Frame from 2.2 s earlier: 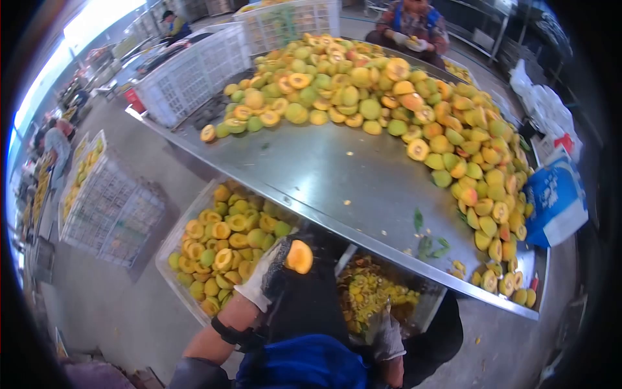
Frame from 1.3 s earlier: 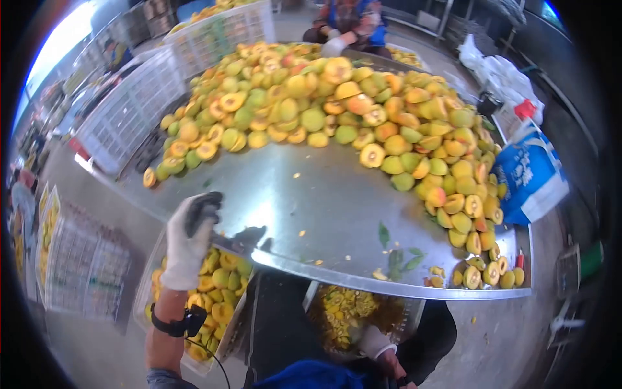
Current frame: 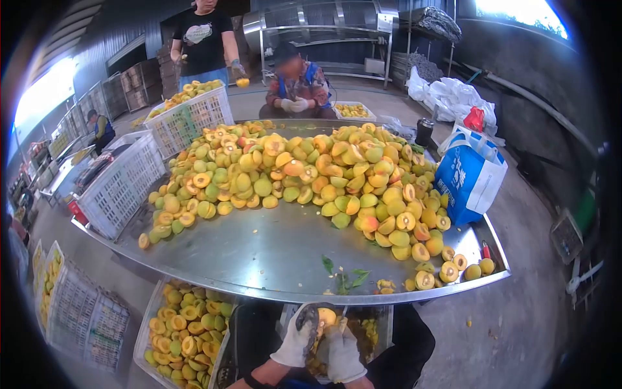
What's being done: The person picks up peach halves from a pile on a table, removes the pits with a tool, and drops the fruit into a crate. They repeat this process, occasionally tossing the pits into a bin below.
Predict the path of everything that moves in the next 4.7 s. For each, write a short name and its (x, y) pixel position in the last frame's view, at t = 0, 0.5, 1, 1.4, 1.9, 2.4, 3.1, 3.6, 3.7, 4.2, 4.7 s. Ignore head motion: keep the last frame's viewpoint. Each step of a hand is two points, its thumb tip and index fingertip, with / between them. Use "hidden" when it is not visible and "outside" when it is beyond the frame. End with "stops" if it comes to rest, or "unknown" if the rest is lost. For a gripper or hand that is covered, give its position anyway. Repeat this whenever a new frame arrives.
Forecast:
metal pitting tool: (341, 322) (320, 331) (321, 334) (322, 335) (314, 340) (321, 341) (333, 341) (331, 347) (335, 347) (332, 349) (352, 341)
yellow peach half: (326, 317) (312, 322) (321, 323) (317, 325) (310, 330) (321, 331) (304, 325) hidden hidden hidden hidden
left hand: (318, 320)/(320, 305) (296, 309)/(313, 308) (319, 312)/(323, 311) (320, 317)/(320, 311) (317, 317)/(314, 313) (326, 333)/(327, 319) (276, 302)/(308, 308) (169, 297)/(173, 300) (160, 291)/(168, 295) (319, 246)/(326, 231) (387, 235)/(384, 221)
right hand: (334, 327)/(326, 326) (314, 344)/(318, 338) (316, 341)/(315, 340) (315, 344)/(308, 341) (309, 346)/(299, 345) (317, 347)/(313, 363) (337, 349)/(333, 362) (332, 349)/(326, 359) (334, 350)/(328, 359) (329, 352)/(330, 356) (349, 344)/(344, 351)

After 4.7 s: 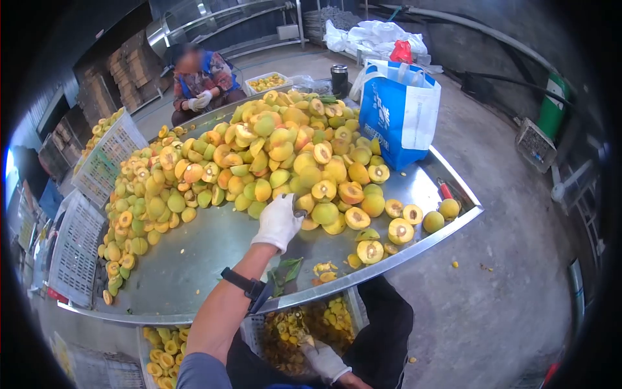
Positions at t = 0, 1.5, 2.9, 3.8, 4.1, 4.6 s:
metal pitting tool: (308, 339) (253, 354) (261, 353) (256, 353) (254, 357) (291, 352)
yellow peach half: (294, 206) (256, 341) (260, 339) (267, 338) (268, 343) (234, 342)
left hand: (303, 215)/(294, 200) (226, 334)/(248, 329) (247, 339)/(253, 326) (248, 331)/(263, 325) (244, 335)/(262, 331) (198, 330)/(228, 327)
right hand: (304, 345)/(307, 350) (254, 366)/(260, 359) (259, 363)/(256, 366) (258, 362)/(257, 374) (258, 365)/(260, 379) (292, 354)/(289, 366)

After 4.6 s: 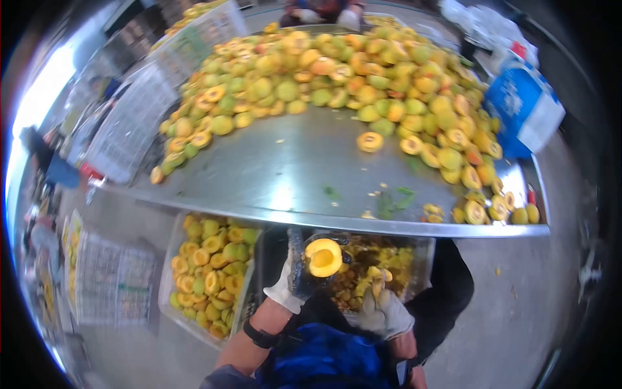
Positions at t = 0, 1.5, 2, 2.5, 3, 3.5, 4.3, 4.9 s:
metal pitting tool: (377, 287) (370, 284) (386, 271) (373, 274) (363, 270) (360, 282) (365, 291) (369, 286)
yellow peach half: (369, 142) (369, 142) (384, 161) (360, 251) (363, 259) (365, 271) (368, 273) hidden
left hand: (298, 232)/(332, 238) (356, 156)/(353, 137) (394, 172)/(392, 144) (350, 236)/(361, 223) (365, 251)/(364, 242) (361, 263)/(375, 255) (349, 247)/(372, 259) (212, 284)/(212, 278)
right hand: (378, 289)/(367, 302) (369, 288)/(373, 289) (381, 282)/(377, 286) (368, 287)/(368, 279) (356, 285)/(353, 283) (362, 295)/(353, 310) (369, 312)/(360, 318) (367, 295)/(369, 294)

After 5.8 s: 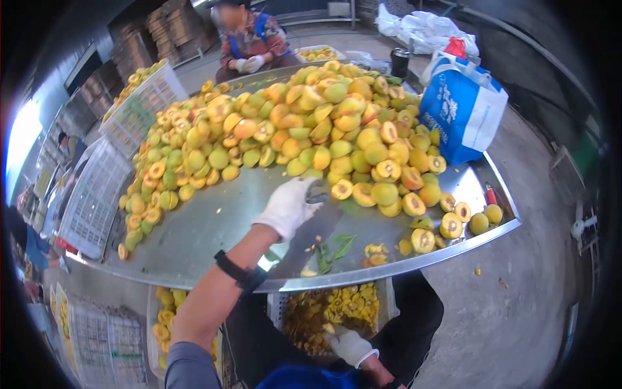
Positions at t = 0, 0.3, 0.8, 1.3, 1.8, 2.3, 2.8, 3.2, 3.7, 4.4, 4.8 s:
metal pitting tool: (328, 329) (333, 326) (333, 326) (305, 332) (314, 326) (313, 325) (310, 336) (334, 326) (331, 328) (342, 321) (384, 291)
yellow peach half: (341, 190) (345, 189) (292, 300) (299, 314) (308, 310) (307, 313) (313, 325) (202, 324) hidden hidden hidden
yellow peach half: (363, 194) (363, 194) (363, 194) (363, 194) (363, 194) (363, 194) (363, 194) (363, 194) (363, 194) (365, 191) (351, 283)
left hand: (318, 205)/(317, 185) (348, 195)/(343, 178) (288, 301)/(297, 282) (279, 312)/(289, 298) (294, 309)/(294, 292) (299, 307)/(307, 301) (305, 307)/(324, 311) (194, 320)/(198, 314) (213, 370)/(207, 355) (372, 198)/(363, 182) (352, 291)/(359, 262)
right hand: (328, 336)/(333, 331) (331, 330)/(335, 328) (325, 341)/(326, 335) (299, 346)/(302, 336) (308, 336)/(308, 329) (308, 340)/(307, 334) (316, 344)/(314, 362) (332, 332)/(329, 342) (328, 334)/(330, 338) (340, 326)/(340, 329) (373, 303)/(364, 306)

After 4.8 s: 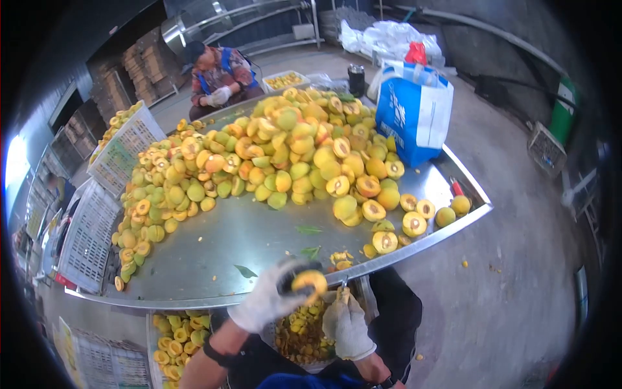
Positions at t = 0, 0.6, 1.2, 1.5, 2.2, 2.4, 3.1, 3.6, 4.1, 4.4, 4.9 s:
metal pitting tool: (344, 291) (284, 335) (282, 330) (290, 334) (282, 340) (277, 342) (313, 329) (313, 338) (309, 339) (310, 336) (317, 330)
yellow peach half: (309, 285) (266, 321) (277, 318) (287, 322) (286, 329) (283, 331) (207, 336) hidden hidden hidden hidden
left hand: (309, 291)/(312, 265) (250, 313)/(261, 305) (261, 317)/(266, 310) (277, 316)/(279, 308) (282, 322)/(285, 310) (276, 322)/(290, 315) (186, 329)/(196, 324) (162, 380)/(166, 382) outside outside/(191, 382) (338, 226)/(337, 198)
right hand: (335, 303)/(328, 306) (285, 345)/(288, 339) (280, 345)/(283, 335) (289, 346)/(291, 339) (281, 349)/(281, 360) (282, 348)/(281, 363) (314, 338)/(314, 346) (312, 345)/(315, 345) (308, 349)/(310, 351) (307, 342)/(315, 342) (314, 337)/(317, 334)

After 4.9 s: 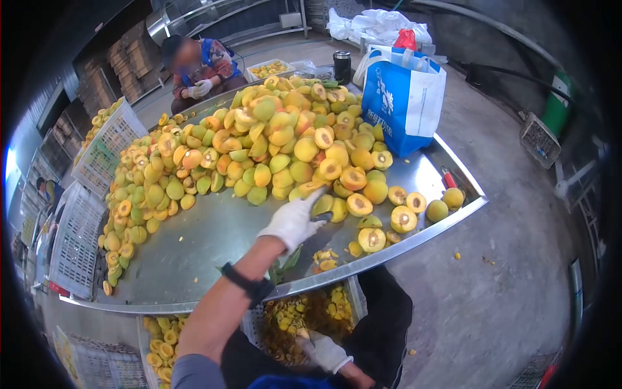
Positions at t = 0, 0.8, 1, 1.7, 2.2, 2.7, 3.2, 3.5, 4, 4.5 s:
metal pitting tool: (303, 333) (273, 325) (271, 324) (273, 325) (277, 331) (274, 339) (271, 341) (278, 346) (307, 332) (295, 341)
yellow peach half: (311, 189) (256, 307) (255, 312) (272, 310) (268, 317) (274, 326) (279, 324) (273, 323) hidden hidden
left hand: (320, 225)/(318, 193) (255, 312)/(249, 288) (234, 310)/(242, 295) (256, 305)/(260, 295) (247, 312)/(265, 300) (266, 326)/(275, 311) (259, 312)/(279, 311) (231, 306)/(261, 304) (150, 352)/(150, 343) outside/(191, 387)
right hand: (299, 340)/(303, 336) (271, 339)/(275, 334) (267, 337)/(270, 331) (269, 338)/(270, 333) (271, 346)/(271, 347) (269, 351)/(265, 357) (272, 353)/(271, 364) (279, 364)/(275, 366) (309, 342)/(309, 346) (292, 348)/(297, 352)

